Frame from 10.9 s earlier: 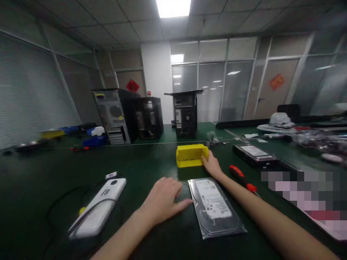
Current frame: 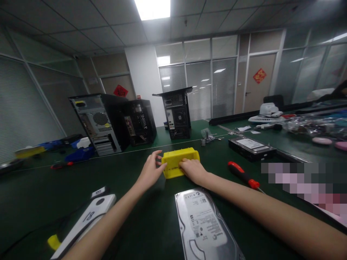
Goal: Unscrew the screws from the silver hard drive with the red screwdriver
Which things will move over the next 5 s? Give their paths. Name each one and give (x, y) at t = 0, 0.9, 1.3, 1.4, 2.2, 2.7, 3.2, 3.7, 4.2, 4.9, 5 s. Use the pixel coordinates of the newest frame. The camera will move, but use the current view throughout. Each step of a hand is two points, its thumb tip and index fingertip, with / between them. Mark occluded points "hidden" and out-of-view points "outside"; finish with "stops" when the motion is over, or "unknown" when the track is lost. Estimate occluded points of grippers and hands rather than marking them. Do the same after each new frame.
small metal screw: hidden hidden hidden hidden (175, 172) (172, 192) (172, 195) hidden hidden (172, 195) (173, 195)
left hand: (166, 163)/(163, 152) outside/(187, 199) (192, 250)/(193, 213) (192, 245)/(194, 214) (191, 240)/(195, 214) (192, 254)/(196, 217) (168, 198)/(172, 198) (168, 199)/(173, 202) (169, 202)/(174, 201) stops
right hand: (182, 167)/(181, 169) (180, 167)/(179, 168) (181, 166)/(180, 167) (180, 166)/(180, 168) (176, 171)/(175, 173) (174, 194)/(172, 187) (174, 196)/(171, 190) (176, 194)/(169, 186) (174, 194)/(169, 186) (173, 194)/(169, 188) (174, 193)/(170, 189)

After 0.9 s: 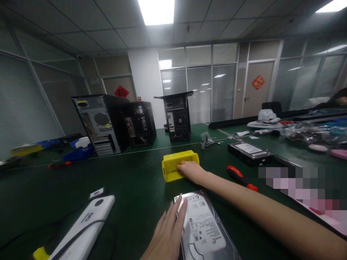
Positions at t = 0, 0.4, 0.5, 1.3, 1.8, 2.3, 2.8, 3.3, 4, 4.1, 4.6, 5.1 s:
small metal screw: hidden hidden hidden (175, 174) (172, 194) (172, 197) hidden hidden (172, 198) (172, 197) (173, 197) hidden
left hand: outside/(186, 202) (192, 253)/(192, 216) (191, 248)/(193, 217) (190, 244)/(194, 217) (192, 257)/(196, 220) (168, 200)/(172, 201) (168, 201)/(173, 204) (169, 204)/(174, 203) stops
right hand: (180, 170)/(179, 171) (180, 168)/(180, 170) (180, 169)/(180, 171) (176, 173)/(175, 175) (174, 196)/(172, 189) (174, 198)/(171, 192) (176, 197)/(169, 188) (174, 196)/(169, 188) (173, 196)/(169, 191) (174, 196)/(170, 191) (174, 196)/(168, 181) (175, 195)/(168, 183)

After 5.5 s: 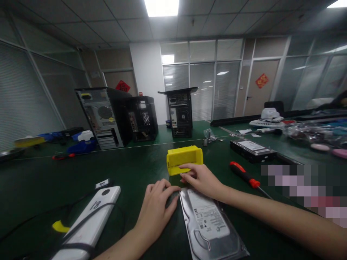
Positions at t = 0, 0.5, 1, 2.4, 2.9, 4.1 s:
red and black screwdriver: (253, 183) (253, 183) (253, 183) (213, 167) (210, 169) (206, 167)
left hand: (177, 195)/(181, 190) (177, 199)/(181, 190) (176, 197)/(179, 188) (192, 209)/(190, 197) (193, 211)/(189, 200) (202, 251)/(180, 189)
right hand: (181, 174)/(178, 168) (265, 114)/(250, 118) (239, 163)/(242, 162) (215, 156)/(220, 133) (215, 158)/(220, 133) (209, 157)/(211, 125)

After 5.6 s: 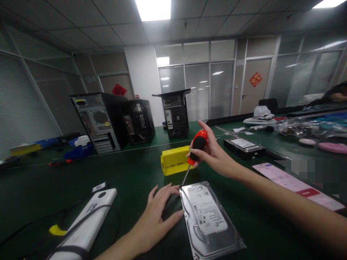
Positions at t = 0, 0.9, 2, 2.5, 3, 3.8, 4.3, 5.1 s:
red and black screwdriver: (192, 161) (190, 162) (190, 162) (191, 161) (190, 162) (178, 163) (172, 164) (178, 159)
left hand: (183, 211)/(182, 196) (181, 207)/(179, 185) (182, 207)/(180, 188) unknown
right hand: (195, 152)/(199, 122) (192, 152)/(197, 121) (192, 152)/(197, 123) (193, 151)/(197, 121) (193, 151)/(196, 123) (171, 157)/(170, 132) (166, 157)/(158, 133) (175, 144)/(170, 127)

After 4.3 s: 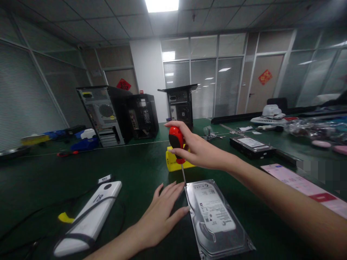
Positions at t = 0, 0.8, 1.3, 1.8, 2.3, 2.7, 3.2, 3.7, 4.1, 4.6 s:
red and black screwdriver: (181, 160) (186, 155) (187, 153) (185, 155) (186, 157) (183, 157) (181, 158) (183, 157) (184, 157) (187, 157)
right hand: (174, 152)/(166, 127) (183, 139)/(178, 122) (186, 139)/(182, 125) (177, 140)/(178, 130) (174, 135)/(181, 131) (176, 130)/(172, 130) (168, 138)/(175, 130) (176, 133)/(173, 132) (174, 138)/(175, 132) (178, 139)/(183, 132)

